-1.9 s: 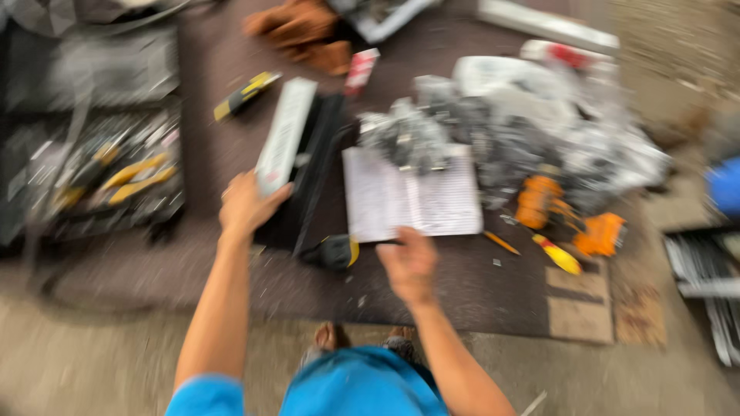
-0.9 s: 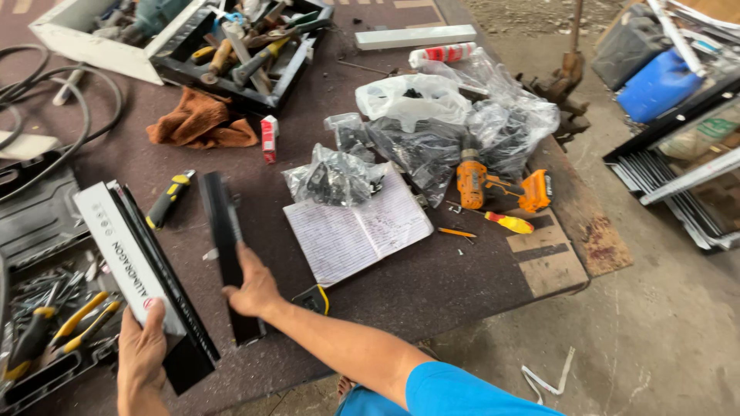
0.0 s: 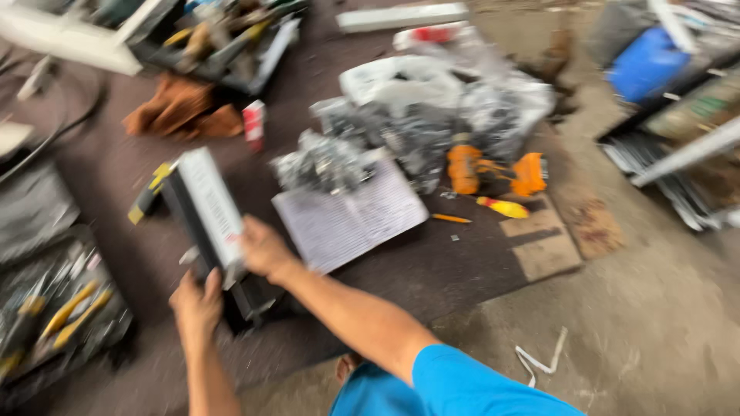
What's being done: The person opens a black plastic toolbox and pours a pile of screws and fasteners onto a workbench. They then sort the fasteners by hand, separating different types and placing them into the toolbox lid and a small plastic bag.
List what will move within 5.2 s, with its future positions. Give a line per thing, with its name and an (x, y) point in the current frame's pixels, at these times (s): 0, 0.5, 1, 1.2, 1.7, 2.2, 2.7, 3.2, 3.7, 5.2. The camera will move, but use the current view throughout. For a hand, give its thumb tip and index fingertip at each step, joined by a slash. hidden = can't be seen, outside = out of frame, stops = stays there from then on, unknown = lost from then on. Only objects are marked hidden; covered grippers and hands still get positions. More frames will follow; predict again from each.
aluminium profile with white ALUMDRAGON label: (215, 220) (209, 225) (208, 223) (209, 223) (213, 225) (205, 230) (204, 229) (203, 232) (198, 232) (189, 243)
black aluminium profile: (199, 243) (187, 249) (181, 244) (182, 239) (183, 243) (177, 244) (183, 248) (182, 249) (178, 247) (168, 254)
left hand: (216, 271)/(202, 272) (198, 264)/(191, 259) (214, 264)/(190, 265) (224, 260)/(196, 264) (225, 258)/(196, 268) (212, 261)/(183, 269) (214, 261)/(182, 261) (212, 258)/(185, 262) (212, 263)/(179, 261) (198, 266)/(151, 258)
right hand: (232, 228)/(228, 214) (234, 242)/(227, 224) (231, 248)/(234, 225) (233, 247)/(235, 224) (236, 249)/(237, 226) (226, 249)/(230, 224) (222, 255)/(229, 229) (221, 254)/(227, 231) (218, 258)/(224, 233) (206, 275)/(205, 243)

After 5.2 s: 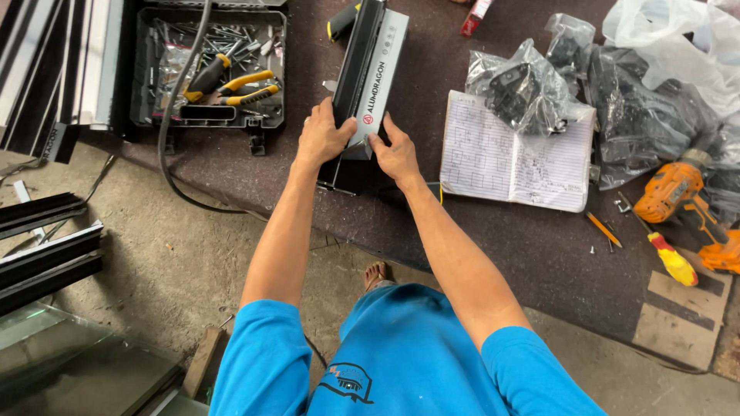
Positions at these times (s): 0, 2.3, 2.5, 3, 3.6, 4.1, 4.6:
yellow-handled pliers: (240, 90) (240, 90) (240, 90) (240, 90) (254, 102) (336, 110) (396, 106)
black and yellow screwdriver: (207, 77) (207, 77) (207, 77) (207, 77) (222, 77) (312, 129) hidden
right hand: (366, 130)/(380, 101) (481, 254)/(484, 246) (484, 254)/(487, 245) (361, 151)/(360, 129) (278, 118)/(266, 89) (321, 153)/(327, 123) (381, 133)/(391, 116)

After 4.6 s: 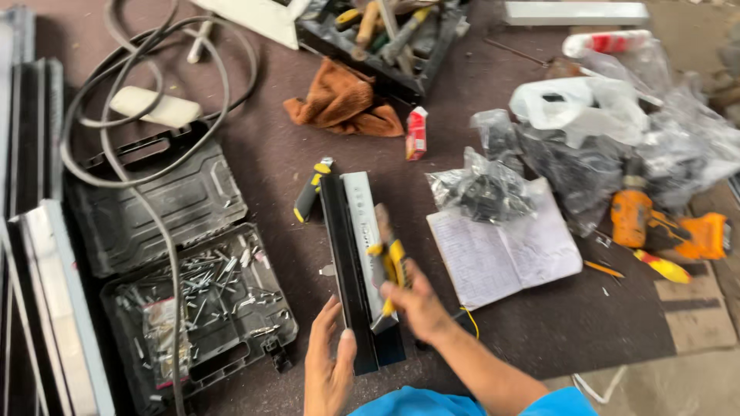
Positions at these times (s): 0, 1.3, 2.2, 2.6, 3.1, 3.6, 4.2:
black plastic toolbox: (176, 257) (176, 257) (176, 257) (176, 257) (176, 257) (176, 257) (192, 259)
grey power cable: (129, 185) (129, 185) (129, 185) (129, 185) (129, 185) (129, 185) (151, 275)
left hand: (346, 335)/(335, 309) (305, 382)/(289, 373) (311, 375)/(306, 366) (315, 372)/(311, 363) (314, 371)/(309, 363) (309, 372)/(301, 362) (234, 365)/(206, 360)
right hand: (387, 283)/(384, 258) (281, 135)/(269, 107) (329, 182)/(330, 167) (294, 33)/(306, 13) (267, 252)/(255, 240) (292, 334)/(288, 320) (307, 352)/(307, 332)

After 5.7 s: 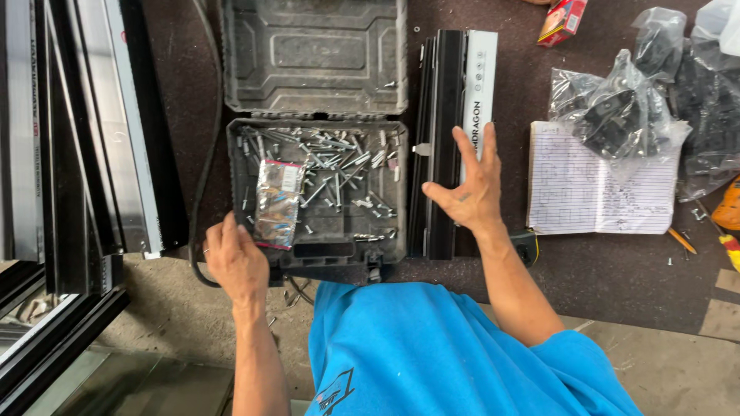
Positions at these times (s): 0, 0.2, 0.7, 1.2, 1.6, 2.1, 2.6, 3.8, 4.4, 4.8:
aluminium profile with white ALUMDRAGON label: (478, 121) (492, 113) (525, 99) (519, 120) stops
black aluminium profile: (442, 141) (460, 139) (491, 129) stops
black plastic toolbox: (316, 121) (344, 118) (361, 126) (360, 133) stops
small plastic bag with red edges: (277, 203) (277, 203) (277, 203) (312, 173) (316, 176) (235, 168) (233, 185) stops
pile of screws and fasteners: (333, 164) (333, 164) (333, 164) (333, 164) (333, 164) (333, 164) (333, 164) (335, 149) (362, 160) (362, 160)
left hand: (242, 228)/(235, 211) (270, 219)/(263, 201) (280, 216)/(271, 196) (317, 195)/(294, 156) (329, 201)/(296, 158) (273, 197)/(249, 171) (340, 200)/(348, 184) (354, 200)/(353, 186) (318, 201)/(312, 187) (330, 159)/(311, 127)
right hand: (427, 191)/(459, 132) (449, 184)/(478, 126) (478, 164)/(513, 110) (438, 190)/(444, 169) (410, 208)/(410, 188) (416, 210)/(415, 189) (411, 223)/(405, 208) (361, 156)/(352, 156) (439, 172)/(441, 166) (609, 211)/(614, 209)

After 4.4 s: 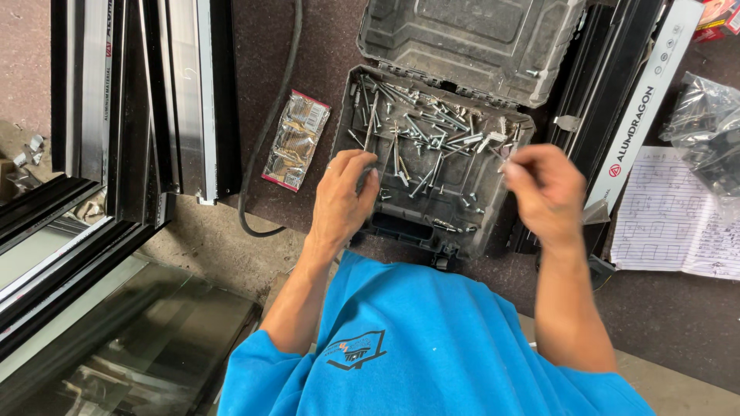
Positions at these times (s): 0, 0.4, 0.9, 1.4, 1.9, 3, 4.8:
black plastic toolbox: (445, 104) (445, 104) (445, 104) (442, 90) (409, 110) (432, 67) (492, 95)
pile of screws and fasteners: (430, 136) (430, 136) (430, 136) (430, 136) (388, 151) (400, 115) (449, 167)
left hand: (376, 172)/(373, 156) (396, 128)/(384, 89) (347, 146)/(329, 113) (319, 187)/(316, 178) (287, 193)/(272, 172) (391, 203)/(354, 203) (319, 223)/(287, 222)
right hand: (513, 166)/(518, 160) (694, 246)/(700, 245) (563, 208)/(574, 189) (565, 12)/outside (519, 86)/(515, 78) outside outside

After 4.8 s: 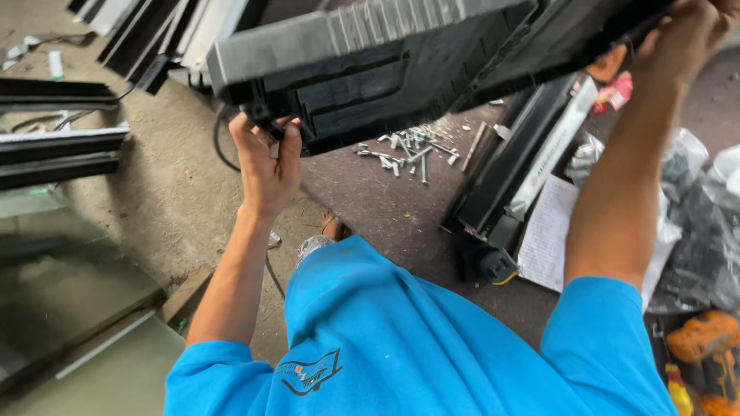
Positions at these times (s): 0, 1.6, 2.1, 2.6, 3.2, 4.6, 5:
black plastic toolbox: (451, 64) hidden outside outside outside outside outside
left hand: (289, 128)/(264, 112) (351, 241)/(361, 237) (371, 279)/(381, 273) (402, 324)/(411, 317) (415, 351)/(424, 344) (457, 402)/(468, 401) outside

